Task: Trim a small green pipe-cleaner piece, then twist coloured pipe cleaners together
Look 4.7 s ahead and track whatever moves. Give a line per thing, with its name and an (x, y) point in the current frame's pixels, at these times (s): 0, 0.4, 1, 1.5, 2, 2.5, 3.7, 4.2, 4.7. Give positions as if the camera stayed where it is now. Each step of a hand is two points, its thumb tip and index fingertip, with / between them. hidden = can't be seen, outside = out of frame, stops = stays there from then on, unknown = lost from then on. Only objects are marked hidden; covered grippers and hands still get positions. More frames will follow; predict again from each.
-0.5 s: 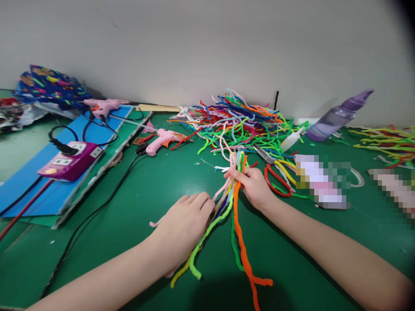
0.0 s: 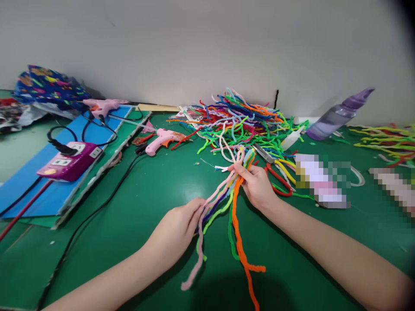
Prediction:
bunch of coloured pipe cleaners: (224, 206) (224, 205) (221, 197) (220, 198) (220, 199) (220, 199) (221, 198) (222, 196) (220, 203)
left hand: (203, 207)/(210, 214) (202, 202)/(207, 204) (190, 202)/(192, 210) (180, 201)/(181, 209) (166, 194)/(165, 196) (147, 182)/(150, 178) (135, 183)/(138, 186) (146, 195)/(146, 201) (157, 197)/(158, 192)
right hand: (235, 166)/(230, 168) (237, 163)/(231, 168) (239, 163)/(233, 165) (238, 162)/(232, 165) (239, 162)/(234, 167) (239, 163)/(232, 167) (240, 161)/(235, 164) (239, 161)/(234, 166) (231, 171)/(224, 176)

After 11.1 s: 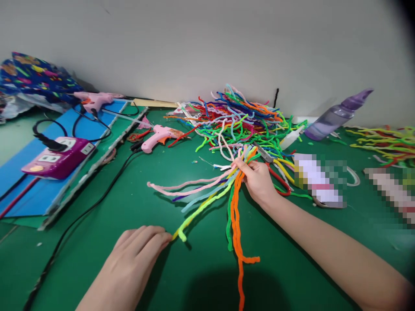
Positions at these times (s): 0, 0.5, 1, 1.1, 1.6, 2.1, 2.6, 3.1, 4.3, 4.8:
left hand: (161, 254)/(171, 241) (189, 233)/(177, 239) (188, 252)/(181, 268) (190, 252)/(185, 267) (230, 248)/(236, 236) (206, 234)/(213, 222) (197, 231)/(199, 234) (221, 259)/(218, 254) (205, 247)/(212, 234) (201, 241)/(202, 232)

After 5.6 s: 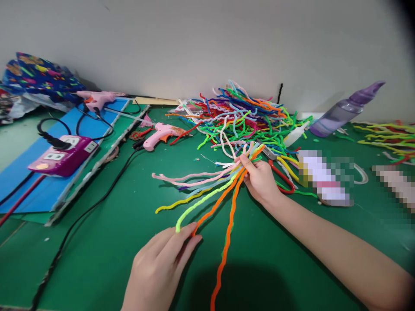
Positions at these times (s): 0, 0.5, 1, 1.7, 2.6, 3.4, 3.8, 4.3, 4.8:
bunch of coloured pipe cleaners: (221, 192) (221, 191) (221, 191) (223, 192) (223, 193) (228, 222) (228, 223) (224, 207) (222, 202)
left hand: (195, 241)/(196, 229) (189, 247)/(203, 228) (181, 245)/(199, 227) (184, 243)/(192, 231) (179, 249)/(193, 236) (240, 180)/(243, 184) (245, 187)/(248, 200) (239, 169)/(245, 178) (234, 165)/(235, 181)
right hand: (244, 154)/(236, 161) (244, 153)/(237, 161) (243, 154)/(237, 162) (244, 155)/(241, 162) (243, 155)/(238, 162) (232, 170)/(227, 178) (227, 174)/(223, 181) (238, 159)/(242, 174) (237, 159)/(232, 167)

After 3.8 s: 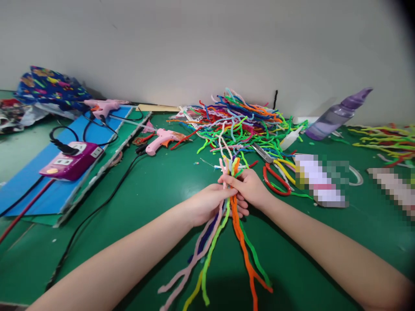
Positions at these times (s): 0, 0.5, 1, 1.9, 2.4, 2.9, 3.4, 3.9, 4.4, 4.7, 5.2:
bunch of coloured pipe cleaners: (224, 223) (221, 208) (219, 204) (219, 205) (220, 207) stops
left hand: (240, 189)/(244, 201) (235, 172)/(241, 180) (231, 168)/(232, 183) (230, 171)/(237, 175) (234, 175)/(241, 181) (233, 176)/(239, 182) (231, 172)/(237, 180) (231, 171)/(237, 186) (235, 175)/(241, 195) (236, 174)/(242, 191) (235, 173)/(243, 184)
right hand: (224, 177)/(220, 183) (234, 163)/(238, 177) (233, 163)/(228, 170) unknown

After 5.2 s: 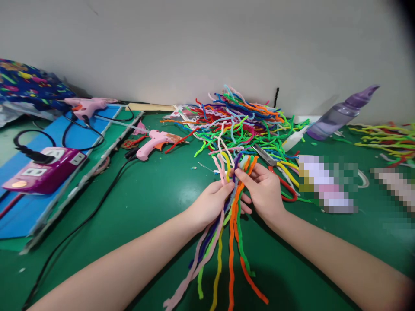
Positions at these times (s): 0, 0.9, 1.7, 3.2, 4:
bunch of coloured pipe cleaners: (224, 225) (227, 228) (222, 236) (211, 224) (210, 222)
left hand: (239, 182)/(249, 193) (245, 187)/(255, 201) (248, 201)/(240, 209) (230, 177)/(232, 184) (229, 176)/(231, 183)
right hand: (239, 171)/(237, 170) (230, 175)/(234, 175) (228, 182)/(221, 186) (250, 105)/(246, 104) (233, 102)/(231, 109)

